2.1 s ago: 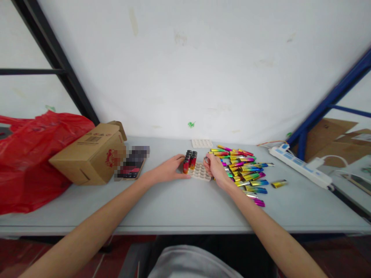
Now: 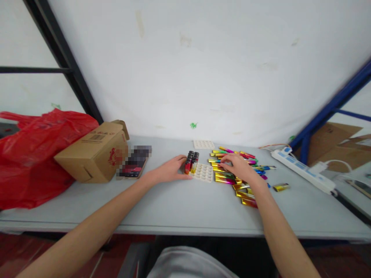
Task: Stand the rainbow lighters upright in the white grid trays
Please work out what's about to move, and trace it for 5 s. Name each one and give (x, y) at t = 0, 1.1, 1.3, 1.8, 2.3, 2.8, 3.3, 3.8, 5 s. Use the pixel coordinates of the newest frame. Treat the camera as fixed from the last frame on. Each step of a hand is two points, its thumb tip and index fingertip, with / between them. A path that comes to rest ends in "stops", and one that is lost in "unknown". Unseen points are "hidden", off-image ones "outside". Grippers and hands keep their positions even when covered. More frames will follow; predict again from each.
magenta and gold lighter: (224, 164) (217, 162) (214, 163) (214, 164) (211, 160) (202, 170) (199, 169) stops
gold rainbow lighter: hidden hidden hidden hidden hidden hidden hidden (232, 168) (214, 160)
right hand: (220, 163)/(220, 164) (213, 149)/(216, 166) (210, 153)/(214, 168) (211, 151)/(212, 166) (205, 159)/(206, 161) (199, 166)/(200, 168) (209, 162)/(212, 166) (227, 171)/(228, 171) (208, 157)/(214, 168)

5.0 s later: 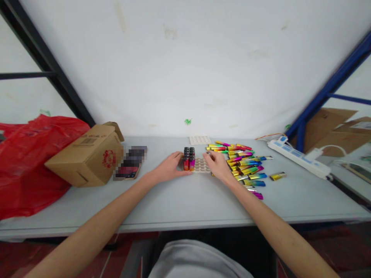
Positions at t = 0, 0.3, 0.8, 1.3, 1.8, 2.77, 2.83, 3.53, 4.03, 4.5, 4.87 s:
gold rainbow lighter: (209, 155) (210, 155) (205, 156) (198, 158) stops
red and gold lighter: hidden hidden hidden hidden hidden (213, 156) (215, 156) (212, 157) (211, 153) (200, 159) (198, 160)
right hand: (202, 153)/(209, 163) (203, 151)/(209, 162) (201, 152)/(203, 158) (196, 158)/(202, 163) (222, 152)/(218, 148) (211, 148)/(215, 155) (212, 146)/(213, 155) (209, 147)/(213, 161) (211, 145)/(206, 158) (201, 154)/(204, 160) (199, 160)/(201, 160)

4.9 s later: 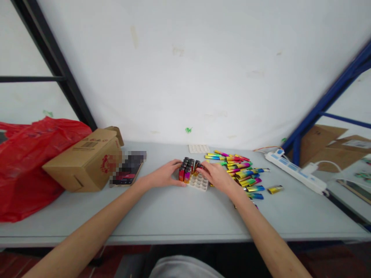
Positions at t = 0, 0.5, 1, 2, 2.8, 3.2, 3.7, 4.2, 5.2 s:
magenta and gold lighter: hidden (225, 149) (222, 156) (216, 161) (215, 165) (203, 172) (196, 172) stops
left hand: (187, 186)/(189, 167) (187, 186)/(188, 167) (187, 186)/(187, 167) (187, 186)/(189, 167) (187, 186)/(189, 167) (187, 186)/(190, 166) (187, 186)/(190, 167) (180, 177)/(175, 155) unknown
right hand: (198, 169)/(200, 169) (222, 148)/(220, 149) (218, 157)/(218, 157) (208, 156)/(213, 169) (206, 159)/(211, 170) (201, 167)/(203, 172) (195, 169)/(203, 176) (206, 163)/(206, 175) (210, 161)/(210, 162)

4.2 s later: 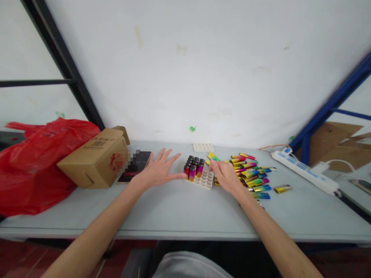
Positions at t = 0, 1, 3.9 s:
green and gold lighter: (213, 158) (215, 161) (207, 170)
right hand: (210, 161)/(210, 174) (214, 160)/(213, 161) (205, 170)/(208, 173)

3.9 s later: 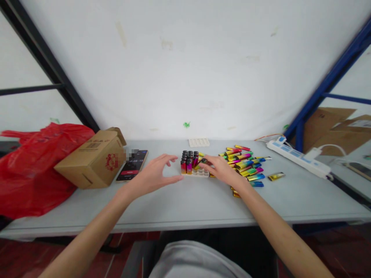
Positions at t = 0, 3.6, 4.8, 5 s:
blue and gold lighter: hidden (206, 157) (214, 143) (213, 147)
left hand: (184, 175)/(179, 158) (191, 175)/(190, 159) stops
right hand: (199, 164)/(203, 167) (254, 135)/(250, 129) (208, 140)/(211, 149) (206, 144)/(212, 155)

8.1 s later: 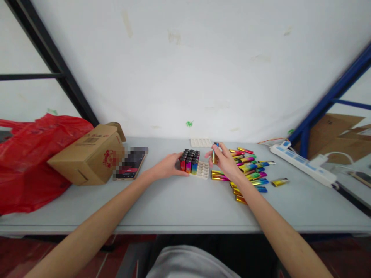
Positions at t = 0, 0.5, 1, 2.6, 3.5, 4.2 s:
blue and gold lighter: (215, 152) (215, 156) (214, 157) (202, 158) stops
green and gold lighter: hidden hidden hidden (224, 161) hidden (217, 157)
right hand: (213, 146)/(213, 150) (209, 153)/(215, 163) (208, 155)/(213, 164) (224, 172)/(224, 171) unknown

